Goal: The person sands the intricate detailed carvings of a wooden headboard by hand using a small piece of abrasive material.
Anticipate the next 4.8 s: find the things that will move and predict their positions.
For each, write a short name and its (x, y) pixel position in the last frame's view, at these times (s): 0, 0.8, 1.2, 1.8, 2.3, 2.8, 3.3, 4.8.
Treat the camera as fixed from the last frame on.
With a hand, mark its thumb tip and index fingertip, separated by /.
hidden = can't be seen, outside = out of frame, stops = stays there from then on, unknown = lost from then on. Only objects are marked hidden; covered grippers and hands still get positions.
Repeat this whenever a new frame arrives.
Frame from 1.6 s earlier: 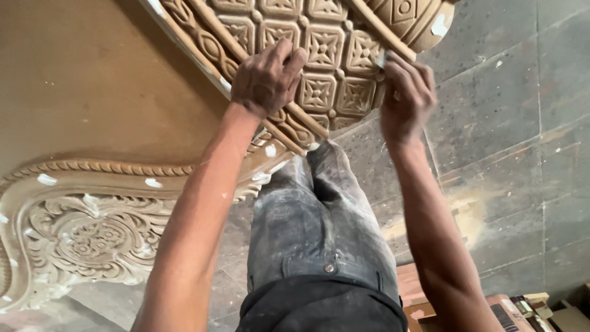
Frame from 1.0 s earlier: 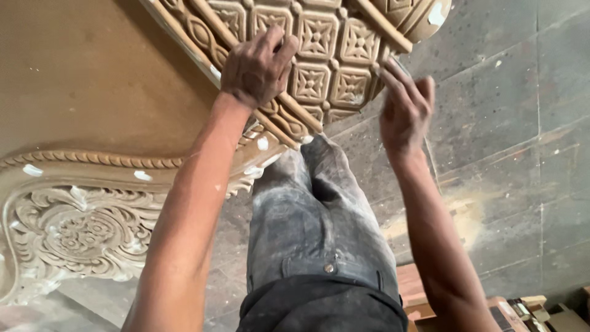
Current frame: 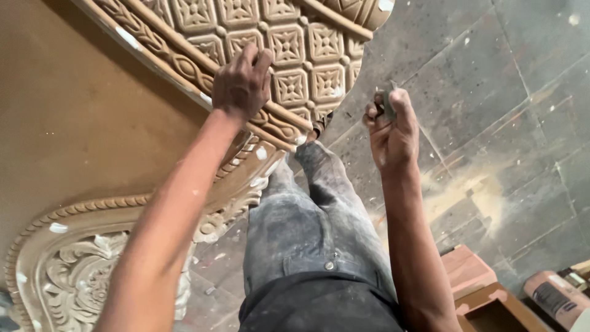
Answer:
small folded dark gray sandpaper piece: (386, 103) (350, 81) (342, 92) (318, 108) (318, 107) (306, 104) (295, 94) (350, 79)
left hand: (265, 65)/(267, 58) (292, 37)/(295, 30) (291, 45)/(293, 33) (293, 41)/(298, 20) (294, 40)/(295, 20) (297, 35)/(293, 32) unknown
right hand: (402, 90)/(393, 88) (352, 68)/(360, 72) (347, 74)/(354, 80) (322, 99)/(328, 104) (311, 102)/(315, 104) (298, 96)/(301, 96) (293, 88)/(294, 85) (341, 70)/(343, 73)

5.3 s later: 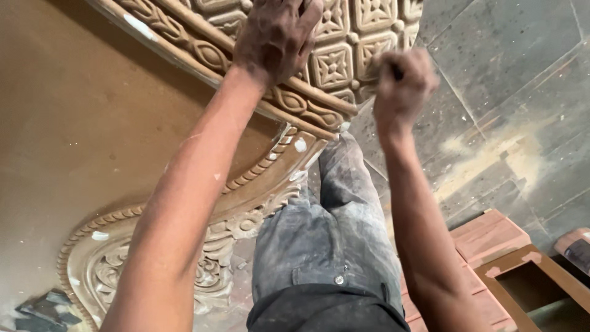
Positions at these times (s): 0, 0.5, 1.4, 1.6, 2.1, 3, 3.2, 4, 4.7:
small folded dark gray sandpaper piece: (392, 68) (390, 59) (382, 50) (371, 79) (404, 52) (400, 39) (411, 22) (395, 7) (368, 24)
left hand: (312, 31)/(319, 2) (312, 23)/outside (310, 31)/(313, 7) (309, 33)/(314, 3) (309, 36)/(312, 14) (317, 38)/(318, 9) (316, 34)/(318, 11) (323, 33)/(324, 8) (304, 8)/outside
right hand: (386, 49)/(381, 56) (384, 42)/(382, 50) (376, 41)/(371, 52) (375, 56)/(372, 63) (396, 34)/(395, 42) (394, 21)/(392, 31) (403, 3)/(399, 11) outside (355, 8)/(358, 15)

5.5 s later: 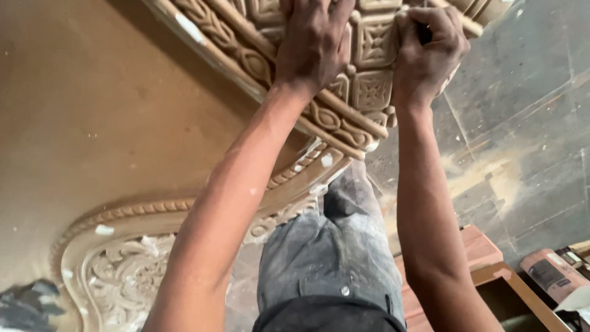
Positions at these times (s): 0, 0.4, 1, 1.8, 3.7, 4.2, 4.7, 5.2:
small folded dark gray sandpaper piece: (420, 31) (394, 49) (378, 43) (383, 60) (364, 89) (333, 80) (333, 85) (356, 111)
right hand: (400, 27)/(400, 33) (383, 36)/(378, 46) (373, 35)/(369, 42) (385, 49)/(387, 61) (358, 94)/(363, 94) (335, 70)/(338, 75) (331, 83)/(343, 87) (346, 95)/(358, 102)

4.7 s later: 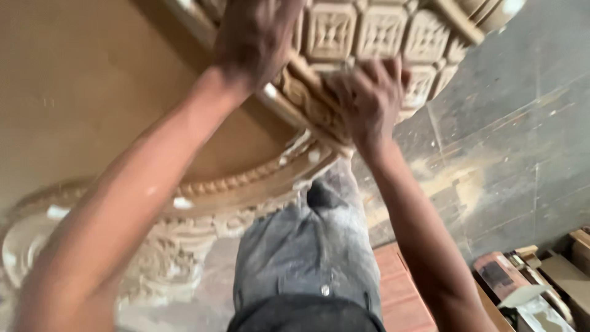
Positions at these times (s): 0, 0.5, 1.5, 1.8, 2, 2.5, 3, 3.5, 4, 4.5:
small folded dark gray sandpaper piece: (332, 81) (352, 110) (388, 7) (396, 8) outside (366, 8) (346, 63) (345, 34) (331, 80) (324, 34)
left hand: (289, 23)/(296, 5) (272, 64)/(282, 40) (277, 64)/(286, 33) (276, 62)/(285, 29) stops
right hand: (330, 78)/(342, 83) (344, 93)/(356, 101) outside/(390, 2) outside/(399, 6) outside outside (348, 45)/(351, 52) (345, 27)/(345, 32) (328, 50)/(329, 59) (331, 25)/(325, 38)

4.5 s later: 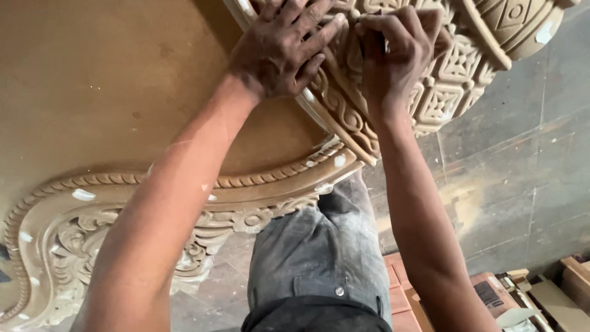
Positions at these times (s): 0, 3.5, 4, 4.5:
small folded dark gray sandpaper piece: (362, 33) outside outside outside
left hand: (313, 56)/(331, 22) (327, 46)/(338, 7) (326, 41)/(339, 1) (311, 23)/outside
right hand: (370, 26)/(363, 37) outside unknown

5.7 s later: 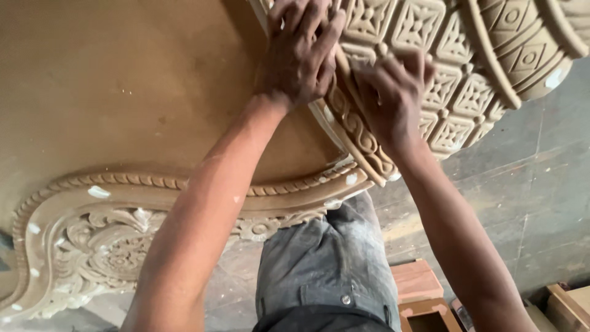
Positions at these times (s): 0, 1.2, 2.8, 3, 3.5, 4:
small folded dark gray sandpaper piece: (363, 81) (370, 85) outside (385, 24) (363, 40) outside
left hand: (327, 49)/(340, 10) (328, 50)/(336, 12) (330, 37)/outside (325, 34)/outside (323, 30)/outside (332, 36)/outside
right hand: (344, 70)/(355, 68) (369, 58)/(370, 66) outside (390, 2)/(388, 10) (365, 2)/(364, 20) outside/(368, 2)

